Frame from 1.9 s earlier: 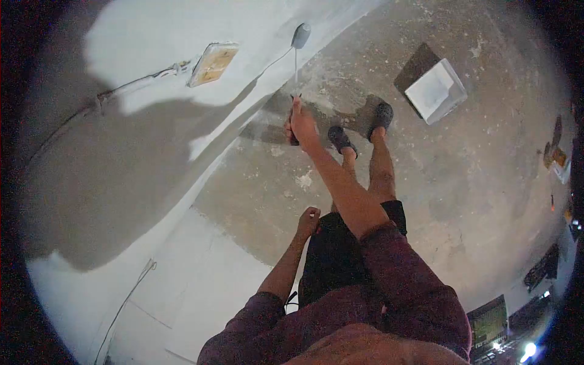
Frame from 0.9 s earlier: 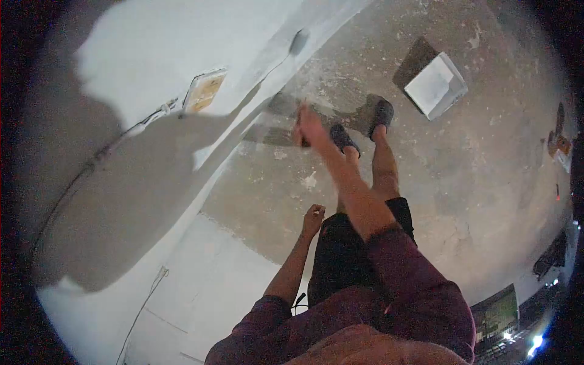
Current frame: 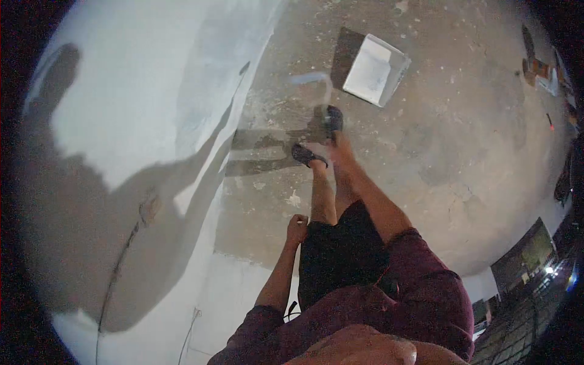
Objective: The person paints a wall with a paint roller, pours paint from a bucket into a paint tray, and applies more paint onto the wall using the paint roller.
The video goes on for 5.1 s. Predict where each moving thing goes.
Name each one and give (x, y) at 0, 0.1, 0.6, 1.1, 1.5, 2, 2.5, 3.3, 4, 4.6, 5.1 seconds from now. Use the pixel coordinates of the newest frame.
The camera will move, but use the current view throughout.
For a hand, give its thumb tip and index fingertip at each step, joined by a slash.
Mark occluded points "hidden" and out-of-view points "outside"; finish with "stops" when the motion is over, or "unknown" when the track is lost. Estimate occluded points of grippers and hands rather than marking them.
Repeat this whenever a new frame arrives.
small paint roller with black handle: (328, 95) (366, 103) (393, 66) (395, 63) (384, 91) (391, 77) (377, 98) (379, 82) (278, 58) (227, 62) (260, 83)
left hand: (307, 217)/(303, 217) (312, 218)/(305, 217) (333, 218)/(311, 209) (324, 220)/(305, 210) (320, 220)/(303, 211) (316, 220)/(302, 210) (312, 220)/(300, 212) (314, 209)/(301, 202) (309, 220)/(303, 213) (270, 201)/(262, 192) (262, 189)/(255, 182)
right hand: (327, 138)/(331, 135) (361, 129)/(365, 129) (386, 81)/(387, 92) (387, 76)/(385, 85) (376, 109)/(377, 116) (380, 90)/(381, 98) (372, 112)/(374, 119) (368, 102)/(366, 109) (287, 108)/(290, 113) (232, 91)/(232, 101) (268, 100)/(269, 115)

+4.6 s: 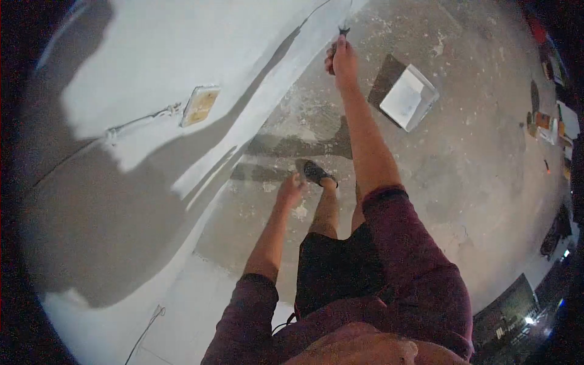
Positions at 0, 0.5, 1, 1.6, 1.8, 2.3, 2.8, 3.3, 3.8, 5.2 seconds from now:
small paint roller with black handle: (348, 16) (334, 63) (356, 22) (299, 76) (332, 40) (279, 111) (265, 131) (258, 139) (312, 79) (258, 142)
left hand: (305, 181)/(295, 173) (295, 171)/(288, 164) (362, 135)/(355, 135) (351, 185)/(345, 179) (347, 191)/(342, 186) (353, 202)/(349, 194) (325, 232)/(321, 231) (319, 241)/(317, 237) (321, 220)/(319, 219) (322, 232)/(319, 228)
right hand: (339, 40)/(332, 50) (337, 79)/(331, 93) (358, 36)/(352, 48) (306, 99)/(302, 109) (329, 61)/(322, 73) (291, 136)/(289, 147) (275, 153)/(278, 159) (267, 161)/(273, 167) (311, 99)/(311, 111) (263, 157)/(266, 171)

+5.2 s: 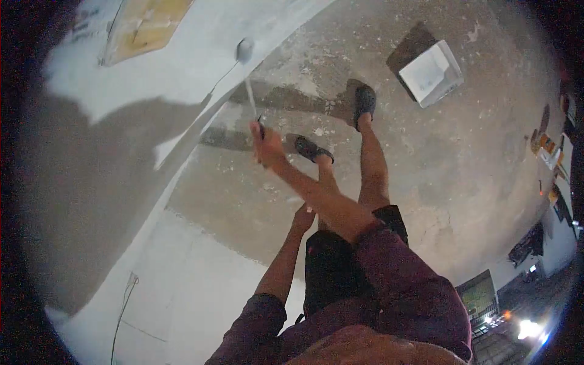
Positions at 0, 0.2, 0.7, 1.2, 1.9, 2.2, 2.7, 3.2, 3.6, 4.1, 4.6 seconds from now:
small paint roller with black handle: (251, 93) (275, 55) (309, 33) (320, 22) (314, 26) (273, 63) (271, 66) (268, 61) (286, 42) (288, 40) (309, 27)
left hand: (316, 209)/(312, 203) (319, 209)/(315, 205) (320, 207)/(318, 204) (325, 199)/(322, 196) (327, 192)/(324, 192) (333, 191)/(331, 183) (323, 200)/(321, 199) (339, 197)/(335, 194) (338, 186)/(335, 188) (328, 182)/(325, 183) (326, 181)/(323, 181)
right hand: (256, 115)/(258, 133) (264, 89)/(262, 110) (301, 58)/(296, 77) (311, 44)/(310, 64) (304, 52)/(299, 69) (276, 89)/(275, 105) (274, 90)/(276, 108) (281, 86)/(279, 110) (289, 54)/(287, 74) (286, 53)/(285, 69) (317, 49)/(315, 65)

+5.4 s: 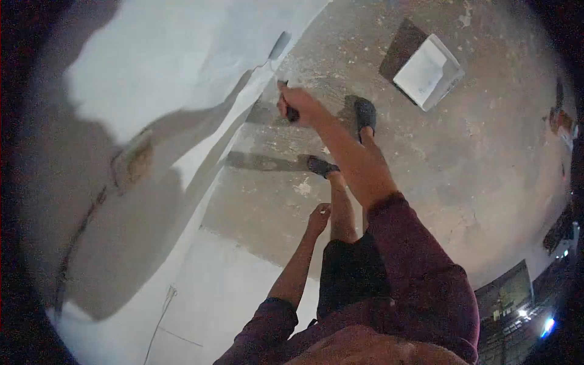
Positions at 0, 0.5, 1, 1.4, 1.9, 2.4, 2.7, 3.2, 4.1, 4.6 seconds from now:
small paint roller with black handle: (275, 71) (319, 124) (460, 113) (460, 79) (464, 84) (457, 74) (459, 88) (446, 94) (456, 87) (449, 96)
left hand: (330, 210)/(328, 207) (321, 219)/(320, 215) (332, 215)/(329, 213) (365, 193)/(363, 186) (360, 185)/(349, 178) (367, 172)/(358, 160) (369, 162)/(363, 151) (371, 161)/(362, 151) (377, 167)/(370, 157) (378, 170)/(370, 161)
right hand: (281, 87)/(283, 103) (327, 175)/(333, 166) (430, 141)/(431, 145) (444, 96)/(443, 101) (448, 101)/(447, 107) (443, 89)/(442, 94) (441, 109)/(440, 114) (430, 112)/(436, 108) (443, 104)/(448, 99) (438, 115)/(440, 111)

